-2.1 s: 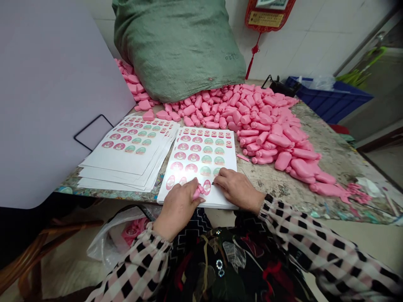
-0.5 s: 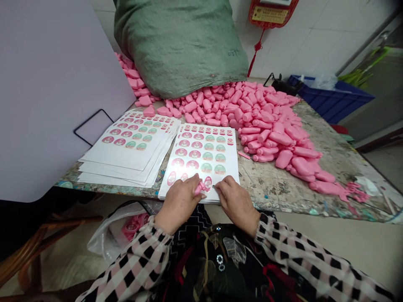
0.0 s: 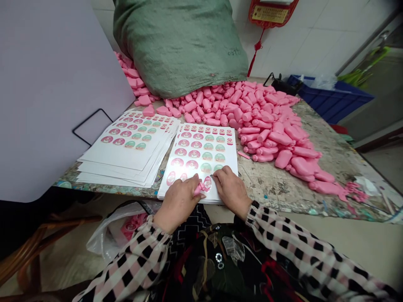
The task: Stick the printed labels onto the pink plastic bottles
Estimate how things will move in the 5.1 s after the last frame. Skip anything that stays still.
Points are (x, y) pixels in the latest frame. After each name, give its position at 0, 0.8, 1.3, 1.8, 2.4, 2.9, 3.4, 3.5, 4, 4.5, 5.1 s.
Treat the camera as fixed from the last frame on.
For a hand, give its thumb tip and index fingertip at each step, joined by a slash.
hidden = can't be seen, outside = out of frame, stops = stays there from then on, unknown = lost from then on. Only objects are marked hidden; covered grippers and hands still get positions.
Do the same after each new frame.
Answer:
pink plastic bottle: (198, 190) (198, 189) (209, 211) (210, 211) (205, 203) (215, 193) (215, 193) (215, 193) (217, 192) stops
pink oval label: (207, 183) (207, 183) (207, 183) (207, 180) (222, 181) (217, 193) stops
left hand: (202, 195)/(200, 179) (203, 194)/(201, 179) (208, 214)/(216, 192) (208, 212)/(217, 191) (198, 180)/(216, 183) (206, 171)/(225, 173) (205, 170)/(225, 172) (205, 169)/(225, 172) (207, 168)/(227, 171) (211, 170)/(227, 172) (211, 173)/(227, 174)
right hand: (215, 178)/(215, 178) (215, 181)/(216, 184) (213, 180)/(218, 183) (213, 175)/(218, 178) (231, 179)/(238, 182) (225, 191)/(232, 193) (223, 191)/(229, 193) stops

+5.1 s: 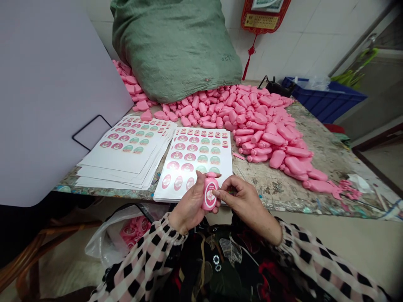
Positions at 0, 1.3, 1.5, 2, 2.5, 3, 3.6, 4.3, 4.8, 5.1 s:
pink plastic bottle: (210, 194) (213, 203) (213, 201) (215, 202) (174, 223) hidden hidden hidden hidden hidden
pink plastic bottle: (273, 138) (273, 138) (273, 138) (273, 138) (273, 138) (272, 138) (200, 232) (180, 196) stops
pink oval label: (210, 195) (213, 203) (212, 201) (215, 201) (172, 222) hidden hidden hidden hidden hidden
small metal blade tool: hidden hidden hidden hidden (234, 189) (223, 200) (207, 219) (196, 177) stops
left hand: (202, 174)/(220, 175) (217, 192)/(220, 195) (211, 184)/(221, 197) (197, 182)/(221, 195) (185, 217)/(182, 207) (141, 228)/(136, 219) (209, 245)/(219, 225) (182, 198)/(182, 184) (186, 198)/(182, 182) (186, 198)/(180, 182)
right hand: (217, 192)/(221, 195) (218, 189)/(219, 182) (219, 187)/(220, 181) (206, 200)/(215, 179) (227, 189)/(226, 179) (274, 144)/(274, 137) (202, 226)/(193, 216) (197, 178)/(200, 179) (198, 180)/(198, 180) (199, 181)/(199, 182)

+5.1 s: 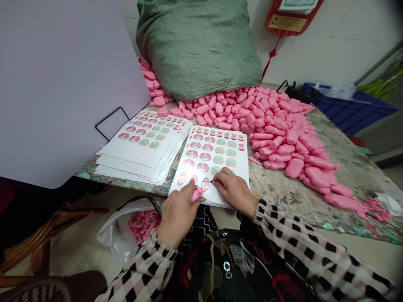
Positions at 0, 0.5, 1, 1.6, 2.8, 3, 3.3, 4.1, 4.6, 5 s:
pink plastic bottle: (196, 195) (197, 195) (208, 211) (208, 211) (208, 211) (208, 211) (207, 211) (197, 212) (216, 198) (216, 198)
pink oval label: (205, 184) (205, 184) (205, 184) (205, 184) (205, 184) (205, 184) (205, 185) (217, 181) (217, 196) (216, 197)
left hand: (201, 197)/(196, 181) (201, 198)/(195, 181) (207, 212)/(213, 194) (207, 211)/(214, 192) (207, 211)/(213, 193) (206, 211)/(214, 193) (206, 211)/(214, 191) (197, 196)/(206, 189) (213, 175)/(228, 180) (213, 174)/(226, 180)
right hand: (215, 181)/(214, 182) (214, 187)/(214, 188) (214, 186)/(214, 189) (213, 188)/(212, 190) (214, 183)/(214, 185) (212, 180)/(214, 186) (209, 180)/(214, 183) (225, 179)/(230, 182) (227, 193)/(232, 195) (225, 195)/(230, 197)

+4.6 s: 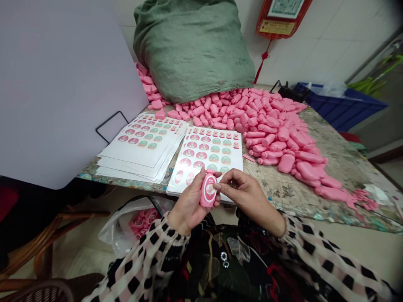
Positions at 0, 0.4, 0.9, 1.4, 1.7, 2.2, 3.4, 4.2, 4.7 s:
pink plastic bottle: (208, 190) (208, 190) (209, 190) (205, 194) (204, 200) hidden hidden hidden hidden
pink plastic bottle: (286, 163) (286, 163) (286, 163) (286, 163) (286, 163) (287, 160) (156, 194) (166, 199) (192, 205)
pink oval label: (210, 189) (209, 190) (210, 190) (206, 194) (203, 199) hidden hidden hidden hidden
small metal blade tool: hidden hidden hidden hidden (241, 179) hidden (229, 170) (225, 167) (196, 174)
left hand: (206, 170)/(220, 175) (206, 170)/(218, 175) (204, 168)/(222, 173) (219, 199)/(216, 183) (217, 193)/(212, 189) (135, 222)/(137, 217) (170, 192)/(165, 184) (172, 197)/(173, 186) (189, 207)/(197, 189)
right hand: (218, 185)/(223, 187) (216, 187)/(221, 189) (217, 185)/(222, 188) (229, 180)/(233, 181) (235, 180)/(238, 180) (283, 163)/(293, 158) (223, 172)/(227, 159) (222, 169)/(223, 161) (198, 174)/(199, 175)

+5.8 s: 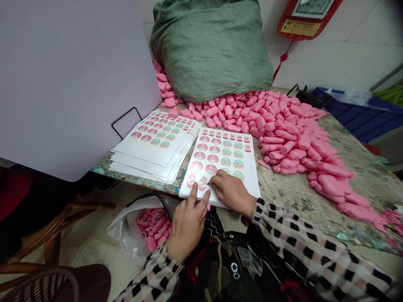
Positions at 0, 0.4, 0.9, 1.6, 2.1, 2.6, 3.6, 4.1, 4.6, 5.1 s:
pink plastic bottle: (207, 209) (206, 208) (206, 209) (206, 209) (206, 210) (203, 213) (212, 198) stops
pink oval label: (203, 183) (203, 183) (203, 183) (203, 183) (203, 183) (212, 181) (214, 197) (213, 198) (214, 198) (213, 201)
left hand: (202, 209)/(209, 191) (203, 209)/(209, 192) (204, 209)/(209, 192) (204, 209)/(209, 191) (203, 209)/(209, 190) (201, 212)/(209, 194) (211, 176)/(221, 180) (211, 177)/(222, 181) (210, 176)/(221, 181) (221, 191)/(219, 187)
right hand: (213, 184)/(211, 185) (213, 184)/(211, 186) (211, 179)/(211, 180) (211, 183)/(211, 185) (206, 180)/(210, 182) (216, 180)/(219, 183) (223, 195)/(225, 196) (221, 196)/(223, 198) (221, 196)/(224, 196) (223, 199)/(224, 203)

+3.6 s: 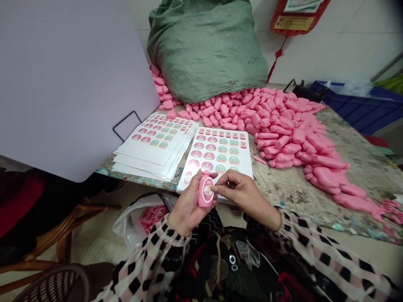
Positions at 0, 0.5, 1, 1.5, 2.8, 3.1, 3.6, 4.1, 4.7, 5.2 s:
left hand: (203, 171)/(214, 174) (204, 172)/(214, 176) (203, 171)/(214, 175) (213, 185)/(212, 181) (192, 198)/(189, 181) (199, 200)/(195, 181) (200, 203)/(199, 184) (200, 202)/(198, 184) stops
right hand: (214, 187)/(217, 189) (213, 189)/(215, 191) (213, 189)/(216, 190) (215, 193)/(218, 196) (196, 172)/(198, 172) (195, 173)/(198, 174) (196, 175)/(198, 177) (197, 175)/(198, 176) (196, 176)/(197, 179) (196, 176)/(196, 179)

